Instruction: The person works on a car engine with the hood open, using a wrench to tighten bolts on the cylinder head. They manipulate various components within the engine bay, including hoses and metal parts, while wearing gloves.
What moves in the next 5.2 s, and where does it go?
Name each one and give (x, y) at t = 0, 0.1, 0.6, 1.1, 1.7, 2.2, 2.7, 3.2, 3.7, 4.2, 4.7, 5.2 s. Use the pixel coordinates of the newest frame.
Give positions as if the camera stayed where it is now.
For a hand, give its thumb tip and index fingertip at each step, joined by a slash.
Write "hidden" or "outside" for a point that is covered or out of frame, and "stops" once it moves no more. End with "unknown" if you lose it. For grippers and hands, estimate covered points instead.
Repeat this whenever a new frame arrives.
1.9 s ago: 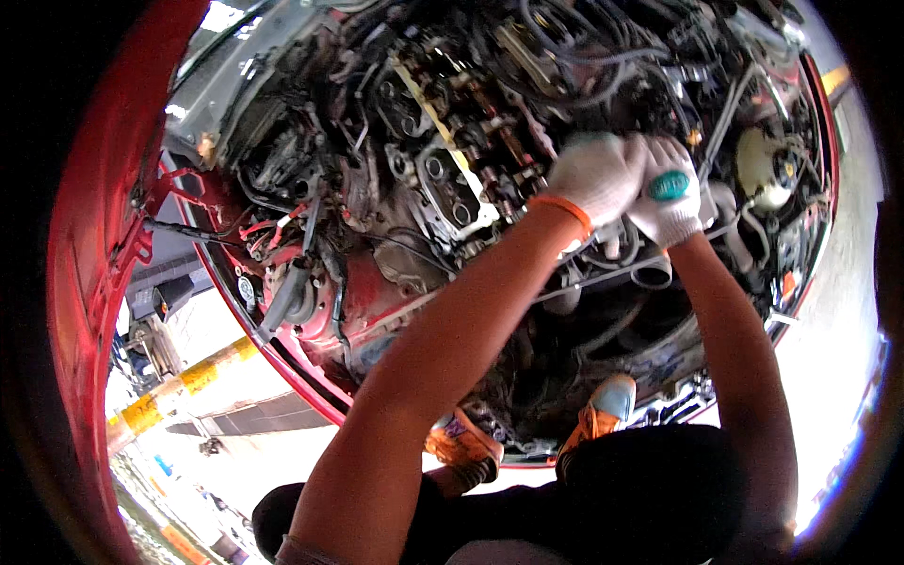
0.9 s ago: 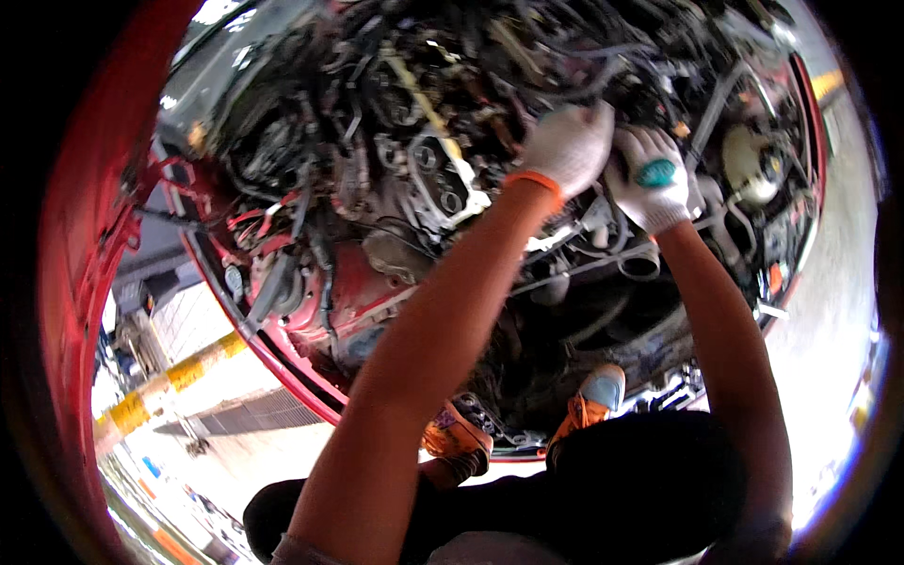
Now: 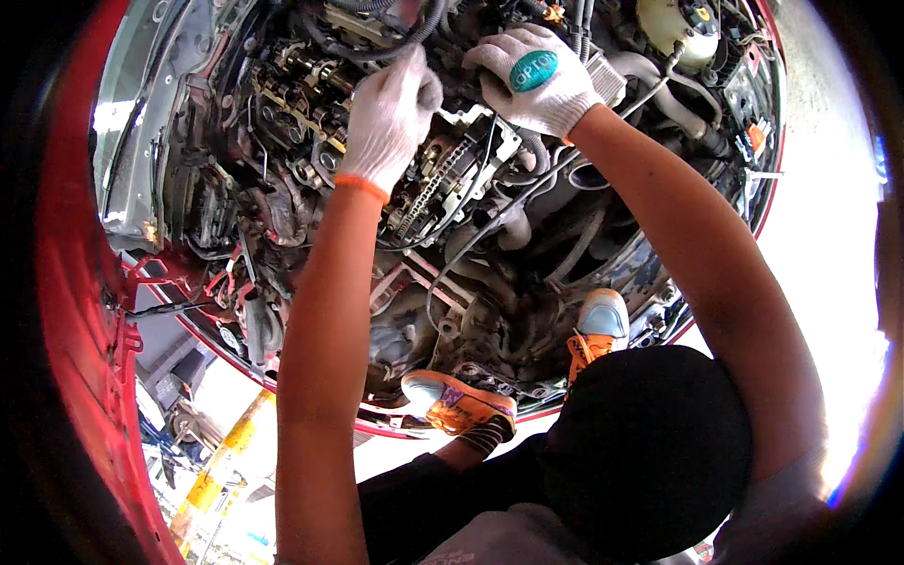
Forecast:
silver metal wrench: hidden hidden hidden hidden hidden hidden hidden (370, 244) (370, 239) (367, 240) (348, 247) (376, 237)
left hand: (412, 43)/(427, 96) (396, 62)/(413, 115) (424, 42)/(436, 92) (438, 44)/(444, 85) (360, 129)/(371, 167) (350, 169)/(342, 180) (413, 185)/(372, 186) (426, 181)/(401, 181) (409, 179)/(384, 176) (413, 186)/(389, 182) (398, 194)/(381, 192) (322, 249)/(327, 243)
right hand: (490, 78)/(474, 55) (489, 79)/(474, 56) (494, 77)/(476, 57) (491, 77)/(477, 58) (490, 79)/(476, 57) (493, 79)/(480, 59) (503, 76)/(486, 58) (510, 75)/(493, 56) (504, 74)/(491, 57) (503, 79)/(491, 59) (496, 76)/(486, 58) (494, 70)/(484, 54)

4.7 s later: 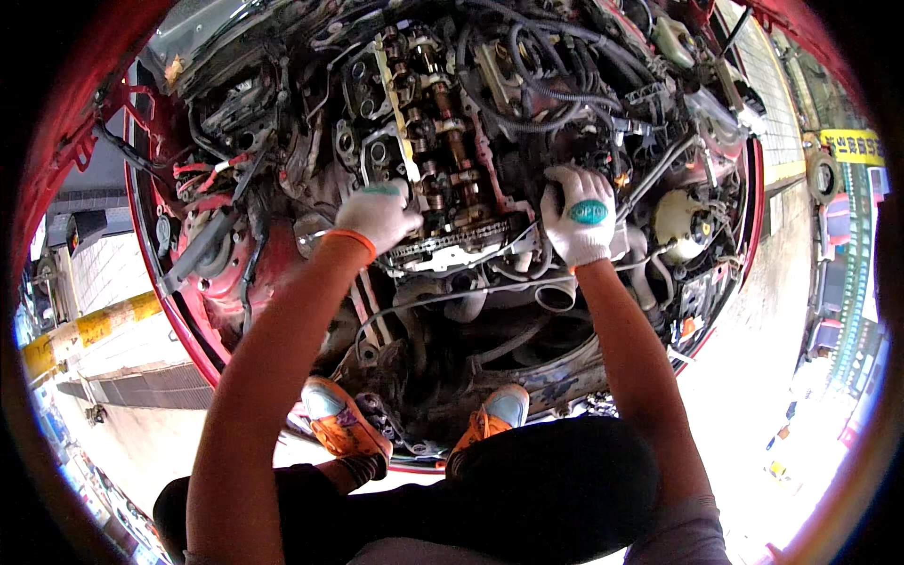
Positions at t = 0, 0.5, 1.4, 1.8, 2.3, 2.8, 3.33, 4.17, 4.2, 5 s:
silver metal wrench: (333, 232) (366, 240) (405, 227) (401, 221) (400, 228) (406, 232) (400, 232) (405, 239) (404, 240) (422, 229)
left hand: (405, 218)/(392, 207) (312, 217)/(321, 216) (356, 217)/(369, 225) (361, 227)/(357, 216) (355, 246)/(352, 245) (362, 253)/(359, 251) (363, 253)/(359, 247) (372, 261)/(372, 251) (373, 261)/(374, 251) (426, 221)/(423, 222)

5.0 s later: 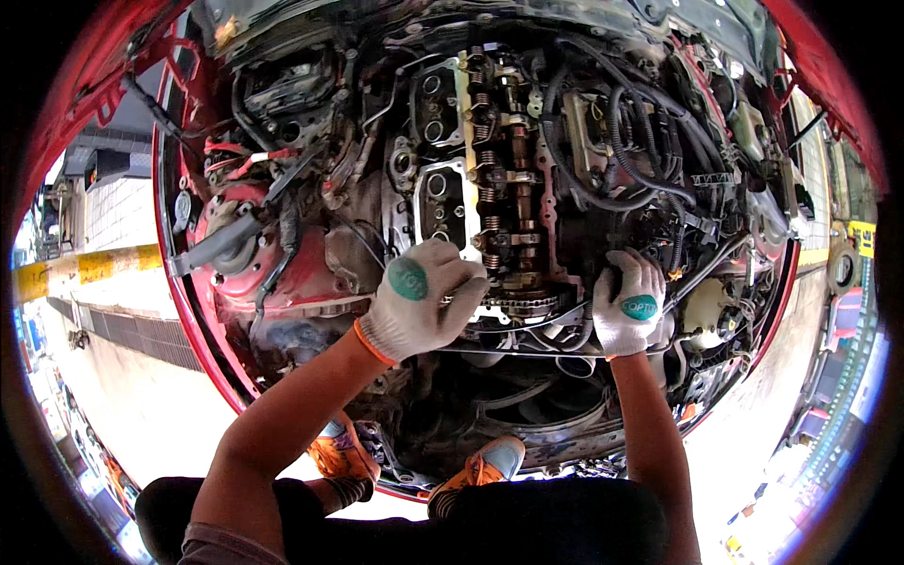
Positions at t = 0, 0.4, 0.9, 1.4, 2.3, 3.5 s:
silver metal wrench: (473, 290) (538, 297) (504, 299) (469, 301) hidden (432, 279)
left hand: (480, 283)/(475, 282) (530, 307)/(516, 324) (619, 275)/(591, 292) (460, 263)/(470, 281) (627, 270)/(625, 254) (377, 224)/(394, 263)
right hand: (610, 273)/(618, 256) (605, 281)/(612, 260) (592, 285)/(607, 264) (611, 278)/(617, 259) (597, 280)/(625, 253) (611, 271)/(618, 255)

